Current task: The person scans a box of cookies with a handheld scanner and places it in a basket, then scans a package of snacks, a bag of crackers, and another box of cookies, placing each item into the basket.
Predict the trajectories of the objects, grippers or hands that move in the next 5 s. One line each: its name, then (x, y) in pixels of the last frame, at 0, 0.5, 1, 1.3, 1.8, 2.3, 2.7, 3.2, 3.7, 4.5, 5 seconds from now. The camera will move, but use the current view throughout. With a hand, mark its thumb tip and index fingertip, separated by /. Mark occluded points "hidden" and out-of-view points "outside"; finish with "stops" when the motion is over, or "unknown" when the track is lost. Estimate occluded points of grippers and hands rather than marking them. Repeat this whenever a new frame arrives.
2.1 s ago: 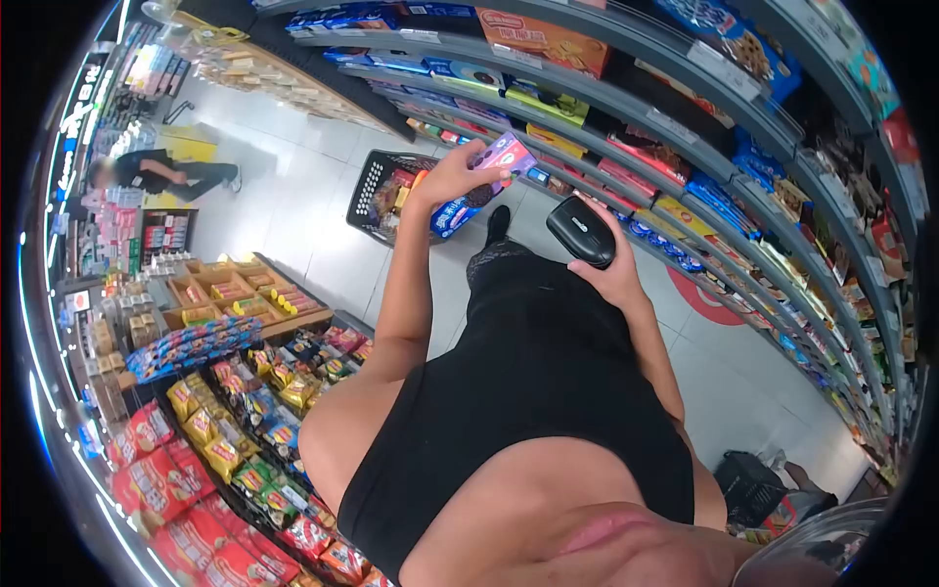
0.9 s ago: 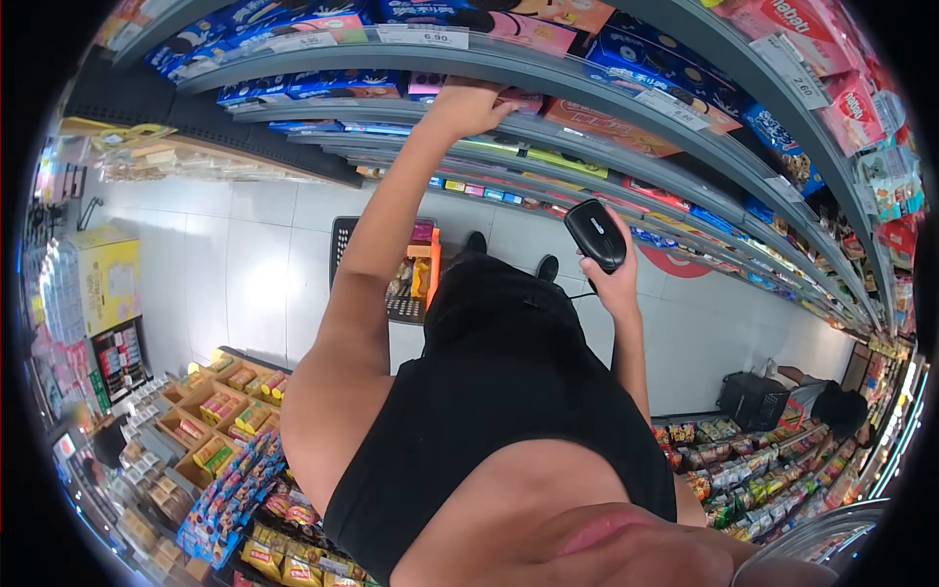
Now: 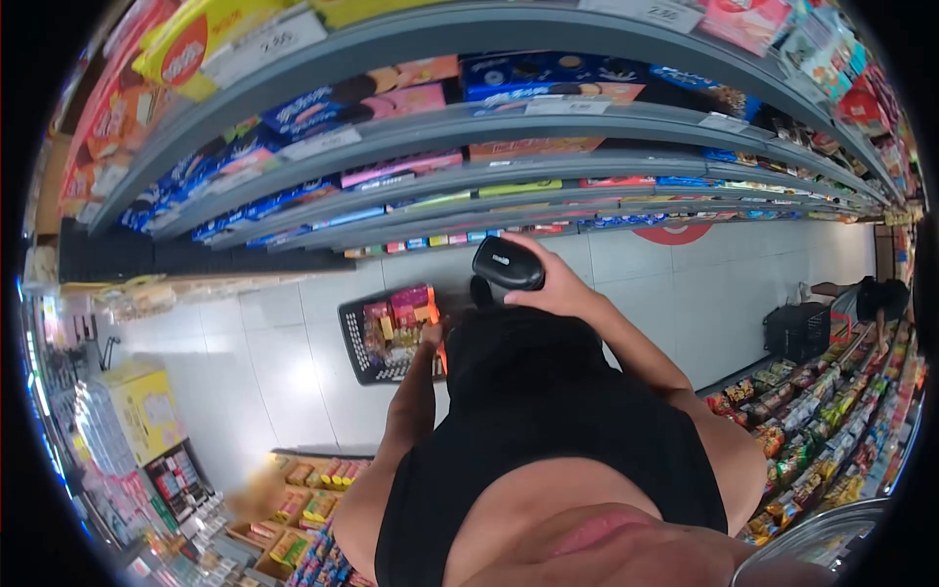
black handheld barcode scanner: (508, 264) (647, 284) (739, 326) (754, 341) (780, 330) (807, 295) (817, 298) (840, 319) (846, 318) (860, 272) (866, 266)
black shopping basket with orange handle: (393, 335) (410, 332) (479, 333) (533, 329) (596, 312) (629, 312) (628, 307) (649, 307) (750, 312) (750, 289) (760, 280)
left hand: (444, 313)/(444, 319) (446, 315)/(442, 325) (536, 371)/(524, 370) (582, 380)/(574, 373) (655, 339)/(650, 333) (685, 323)/(677, 321) (667, 291)/(662, 295) (692, 290)/(686, 296) (788, 329)/(783, 317) (781, 274)/(776, 278) (785, 260)/(784, 265)
right hand: (506, 301)/(503, 236) (639, 316)/(650, 258) (731, 348)/(744, 306) (746, 359)/(758, 325) (776, 338)/(782, 320) (804, 303)/(808, 287) (816, 305)/(817, 289) (837, 328)/(841, 310) (846, 325)/(846, 310) (860, 276)/(859, 266) (867, 273)/(865, 260)

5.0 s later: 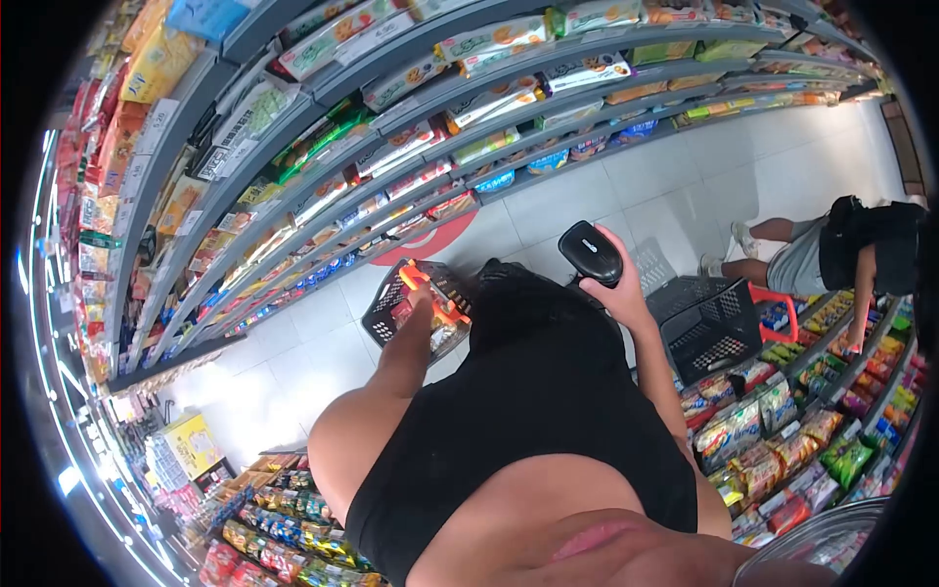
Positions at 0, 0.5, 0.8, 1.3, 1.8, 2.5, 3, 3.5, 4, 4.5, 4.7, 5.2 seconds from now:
black handheld barcode scanner: (590, 254) (673, 178) (707, 112) (771, 89) (836, 125) (850, 82) (858, 70) hidden hidden hidden hidden hidden
black shopping basket with orange handle: (415, 311) (460, 267) (491, 228) (553, 190) (652, 166) (731, 99) (768, 93) (807, 101) (822, 88) (843, 93) (857, 104) (848, 109)
left hand: (427, 280)/(429, 287) (484, 249)/(493, 261) (517, 235)/(523, 253) (559, 206)/(555, 225) (660, 182)/(649, 197) (751, 123)/(741, 128) (784, 113)/(776, 117) (821, 122)/(814, 124) (831, 99)/(824, 99) (852, 104)/(846, 104) (864, 112)/(858, 111) (854, 119)/(848, 115)
right hand: (580, 283)/(596, 228) (671, 205)/(670, 157) (706, 128)/(704, 101) (776, 99)/(764, 81) (841, 140)/(831, 114) (853, 86)/(845, 78) (863, 76)/(851, 63) unknown

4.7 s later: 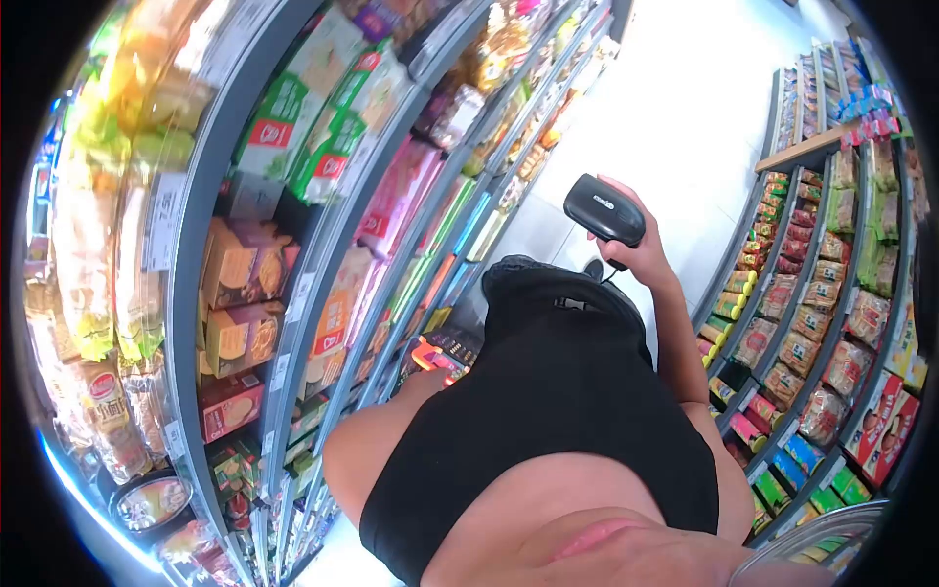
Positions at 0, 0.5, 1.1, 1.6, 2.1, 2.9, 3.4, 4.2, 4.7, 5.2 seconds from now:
black handheld barcode scanner: (603, 211) (686, 156) (647, 27) outside outside outside outside outside stops
black shopping basket with orange handle: (443, 355) (483, 301) (505, 208) (568, 153) (593, 133) (606, 79) (627, 72) (639, 66) (630, 79) (635, 64)
left hand: (452, 379)/(445, 379) (497, 324)/(491, 314) (541, 200)/(537, 192) (607, 159)/(593, 144) (632, 118)/(626, 122) (654, 67)/(657, 71) (661, 58)/(653, 68) (675, 50)/(662, 65) (672, 58)/(657, 75) (672, 51)/(677, 60)
right hand: (602, 250)/(597, 183) (697, 180)/(675, 137) (653, 28)/(642, 28) (703, 2)/outside outside outside outside outside stops

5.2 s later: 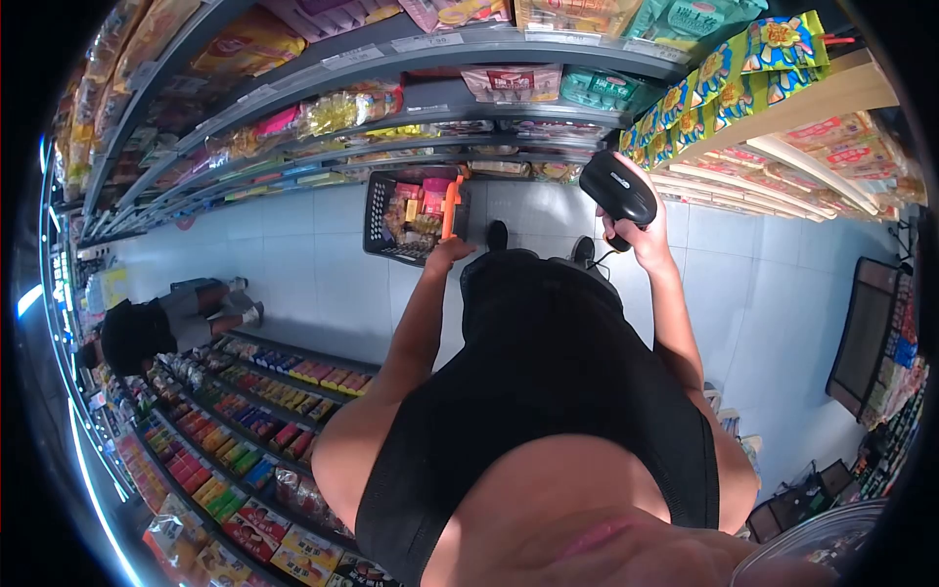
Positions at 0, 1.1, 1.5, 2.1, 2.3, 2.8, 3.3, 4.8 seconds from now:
black handheld barcode scanner: (618, 189) (628, 185) (626, 184) (617, 186) (624, 180) (557, 174) (530, 174) (590, 226)
yellow and red snack bag with gold tied top: (349, 109) (349, 109) (349, 109) (349, 109) (349, 109) (349, 109) (349, 105) (414, 204)
left hand: (473, 247)/(457, 255) (476, 246)/(458, 254) (475, 248)/(460, 254) (477, 246)/(465, 252) (476, 242)/(457, 245) (385, 136)/(355, 149) (350, 91)/(318, 123) (360, 228)/(381, 205)
right hand: (617, 227)/(617, 153) (624, 219)/(631, 152) (619, 215)/(628, 152) (614, 222)/(617, 155) (621, 217)/(624, 150) (552, 208)/(562, 143) (516, 207)/(543, 142) (596, 260)/(580, 192)

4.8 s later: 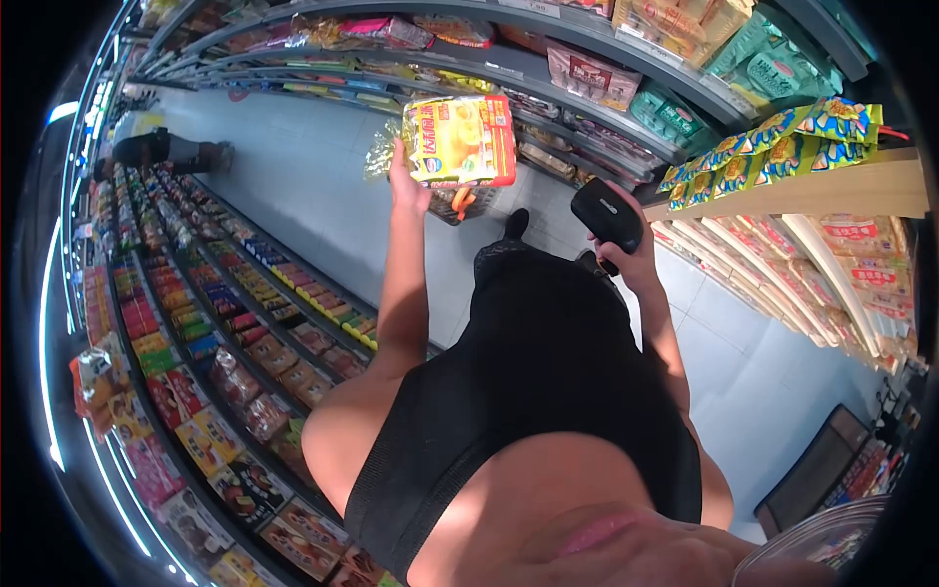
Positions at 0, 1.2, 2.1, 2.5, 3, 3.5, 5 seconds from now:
black handheld barcode scanner: (606, 216) (657, 285) (507, 152) (457, 128) (447, 112) (427, 112) (589, 237)
yellow and red snack bag with gold tied top: (455, 141) (519, 194) (440, 142) (416, 129) (386, 87) (367, 89) (532, 198)
left hand: (397, 140)/(425, 129) (485, 164)/(487, 159) (371, 118)/(394, 119) (355, 113)/(378, 108) (351, 104)/(367, 88) (352, 114)/(368, 103) (495, 175)/(525, 160)
right hand: (599, 247)/(609, 184) (650, 318)/(657, 253) (500, 184)/(509, 123) (447, 155)/(462, 106) (434, 138)/(454, 91) (421, 142)/(430, 90) (592, 296)/(581, 194)

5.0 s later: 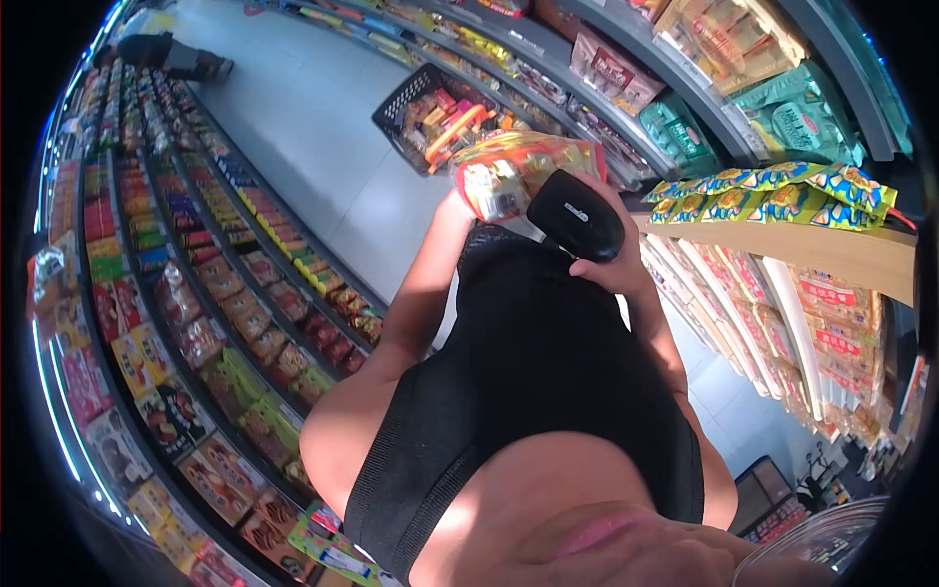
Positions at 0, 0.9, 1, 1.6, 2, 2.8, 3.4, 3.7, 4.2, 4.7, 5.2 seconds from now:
black handheld barcode scanner: (575, 217) (567, 265) (563, 246) (424, 131) (398, 119) (515, 87) (561, 65) (513, 36) (462, 25) (486, 68) (541, 163)
black shopping basket with orange handle: (437, 122) (437, 122) (437, 122) (437, 122) (437, 122) (437, 122) (437, 122) (437, 122) (437, 122) (413, 93) (419, 103)
yellow and red snack bag with gold tied top: (521, 169) (501, 184) (493, 171) (409, 115) (410, 89) (440, 19) outside stops
left hand: (491, 136)/(525, 130) (459, 184)/(484, 177) (453, 171)/(474, 168) (362, 121)/(378, 113) (360, 85)/(373, 81) (395, 21)/(396, 13) outside outside (442, 10)/outside (446, 135)/(436, 138) (441, 155)/(427, 129)
right hand: (565, 278)/(578, 174) (561, 317)/(565, 225) (552, 297)/(563, 209) (408, 166)/(434, 108) (373, 149)/(418, 97) (499, 117)/(525, 64) (542, 86)/(571, 49) (494, 55)/(524, 21) (440, 46)/(477, 10) (457, 89)/(506, 52) (512, 191)/(558, 140)

